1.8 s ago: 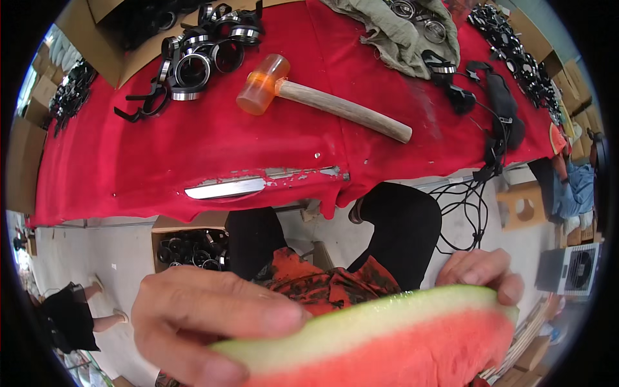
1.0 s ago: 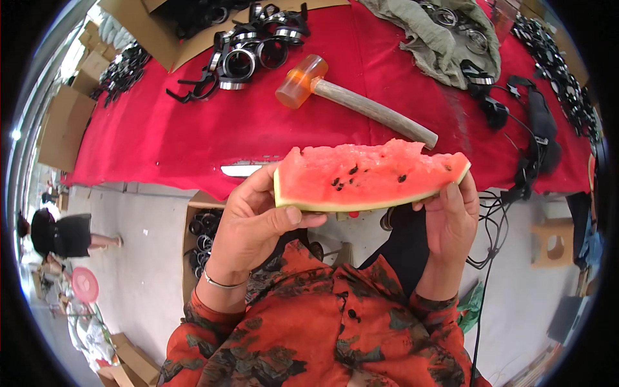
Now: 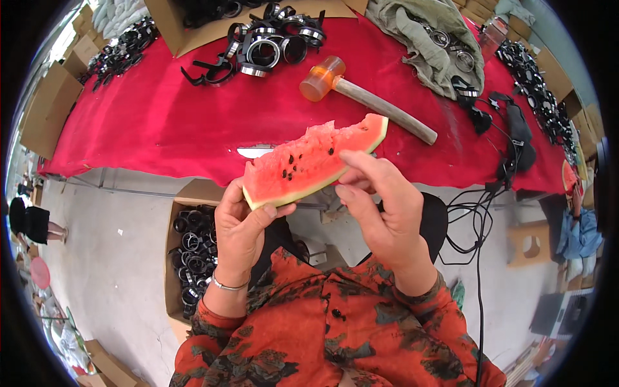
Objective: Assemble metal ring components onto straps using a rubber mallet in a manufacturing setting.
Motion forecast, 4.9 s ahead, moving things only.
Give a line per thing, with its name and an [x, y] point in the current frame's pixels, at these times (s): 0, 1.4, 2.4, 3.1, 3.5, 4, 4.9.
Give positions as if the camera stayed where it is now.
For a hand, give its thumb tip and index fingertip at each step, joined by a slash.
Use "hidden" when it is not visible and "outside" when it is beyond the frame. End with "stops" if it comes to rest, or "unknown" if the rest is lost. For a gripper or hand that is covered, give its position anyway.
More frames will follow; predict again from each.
watermelon slice: [314, 162] [337, 164] [356, 180] [335, 169] [362, 177] [361, 183] [450, 264]
left hand: [273, 202]/[267, 174] [293, 204]/[287, 175] [325, 215]/[317, 182] [297, 210]/[290, 180] [323, 212]/[317, 179] [322, 218]/[312, 180] [356, 335]/[362, 249]
right hand: [345, 189]/[347, 157] [354, 222]/[358, 192] [369, 212]/[366, 209] [339, 225]/[338, 191] [353, 224]/[358, 191] [383, 215]/[386, 203] [521, 228]/[499, 174]

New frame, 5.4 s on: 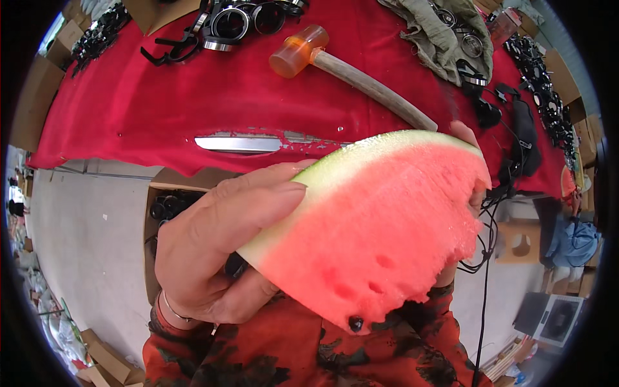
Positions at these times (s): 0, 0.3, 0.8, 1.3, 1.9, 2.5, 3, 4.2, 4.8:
watermelon slice: [377, 227] [441, 262] [403, 239] [439, 243] [371, 210] [361, 192] [425, 233] [366, 192] [375, 170]
left hand: [317, 282]/[287, 189] [331, 357]/[375, 317] [320, 267]/[299, 189] [333, 320]/[359, 273] [331, 235]/[301, 151] [317, 199]/[286, 126] [322, 307]/[348, 260] [303, 233]/[296, 157] [305, 195]/[288, 151]
right hand: [463, 190]/[459, 131] [514, 201]/[483, 154] [493, 172]/[456, 142] [508, 213]/[472, 141] [450, 189]/[435, 155] [437, 184]/[431, 149] [485, 228]/[454, 162] [461, 199]/[440, 164] [432, 177]/[417, 146]

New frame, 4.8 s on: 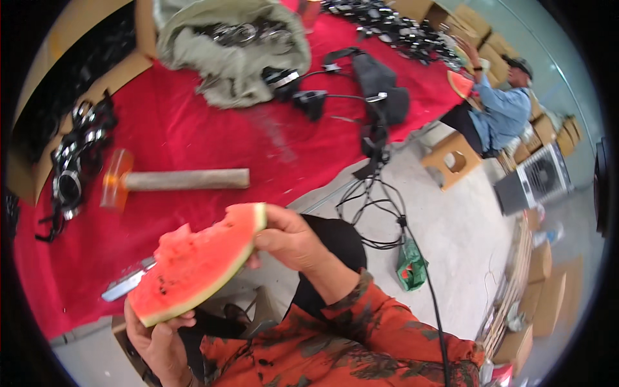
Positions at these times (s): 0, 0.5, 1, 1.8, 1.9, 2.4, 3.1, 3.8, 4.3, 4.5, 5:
watermelon slice: [198, 264] [193, 267] [199, 272] [203, 298] [204, 302] [218, 376] [196, 291] [177, 285] [174, 292] [177, 291] [172, 286]
left hand: [160, 318]/[143, 283] [159, 325]/[141, 290] [161, 322]/[150, 292] [177, 348]/[154, 307] [179, 352]/[154, 310] outside [166, 337]/[148, 297] [156, 341]/[131, 303] [171, 341]/[134, 317] [171, 339]/[133, 315] [160, 340]/[126, 310]
right hand: [252, 233]/[229, 209] [246, 233]/[221, 217] [250, 245]/[226, 220] [267, 268]/[237, 235] [268, 271]/[238, 237] [324, 347]/[294, 338] [268, 263]/[243, 229] [259, 246]/[247, 211] [230, 282]/[212, 259] [229, 278]/[223, 262] [235, 275]/[236, 269]

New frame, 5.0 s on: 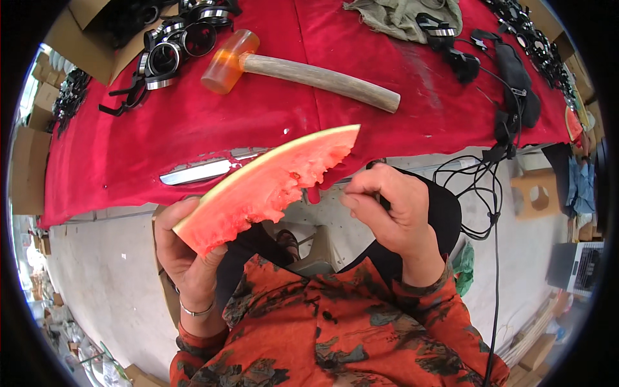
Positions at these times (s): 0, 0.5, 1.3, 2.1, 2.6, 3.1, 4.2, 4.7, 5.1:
watermelon slice: [266, 187] [284, 188] [287, 188] [297, 208] [342, 321] [303, 222] [284, 326] [226, 300] [322, 261]
left hand: [219, 246]/[187, 199] [222, 232]/[220, 197] [270, 232]/[241, 193] [241, 263]/[205, 212] [209, 370]/[200, 319] [210, 243]/[197, 217] [169, 341]/[170, 317] [169, 296]/[168, 273] [221, 261]/[238, 221]
right hand: [347, 200]/[355, 194] [364, 199]/[364, 191] [314, 250]/[304, 197] [427, 217]/[426, 156] [471, 314]/[466, 303] [437, 194]/[407, 166] [459, 321]/[413, 333] [451, 333]/[438, 330] [432, 276]/[411, 251]

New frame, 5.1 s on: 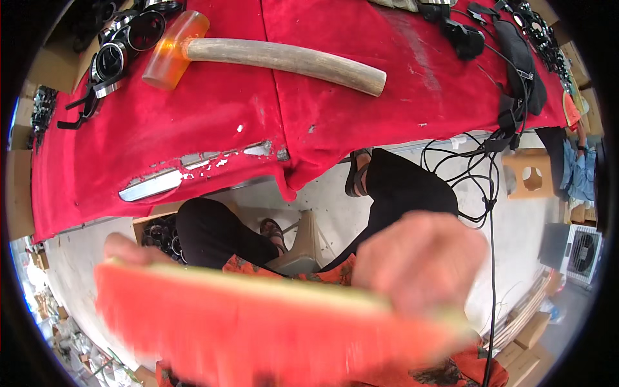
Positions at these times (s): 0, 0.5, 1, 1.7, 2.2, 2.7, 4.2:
watermelon slice: [276, 324] [247, 235] [260, 249] [237, 232] [232, 224] [246, 198] [260, 202]
left hand: [170, 315]/[186, 259] [147, 282]/[156, 220] [179, 294]/[174, 226] [207, 285]/[159, 240] [195, 280]/[154, 230] [194, 253]/[186, 215] [224, 255]/[197, 211]
right hand: [415, 338]/[390, 318] [384, 223]/[360, 173] [389, 230]/[364, 175] [313, 270]/[322, 212] [315, 257]/[341, 229] [292, 271]/[276, 245] [276, 285]/[266, 253]

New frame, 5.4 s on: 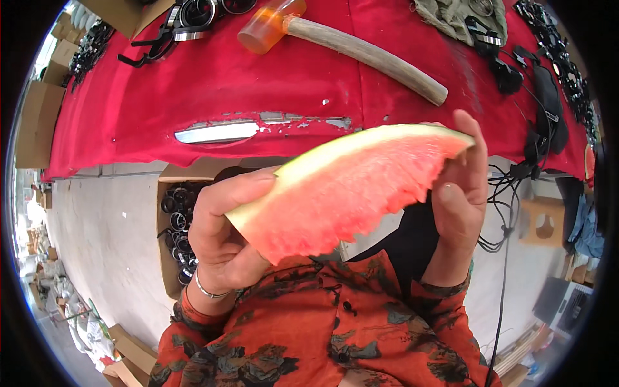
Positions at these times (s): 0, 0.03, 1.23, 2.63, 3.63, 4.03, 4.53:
watermelon slice: [346, 190] [347, 192] [429, 290] [390, 169] [373, 190] [346, 232] [427, 312]
left hand: [284, 232]/[254, 174] [287, 238]/[258, 179] [329, 341]/[318, 262] [283, 201]/[290, 157] [274, 250]/[257, 176] [278, 277]/[232, 192] [274, 385]/outside
right hand: [452, 181]/[459, 117] [457, 189]/[462, 112] [534, 223]/[516, 205] [457, 174]/[439, 165] [459, 188]/[428, 150] [467, 229]/[456, 163] [499, 295]/[509, 286]

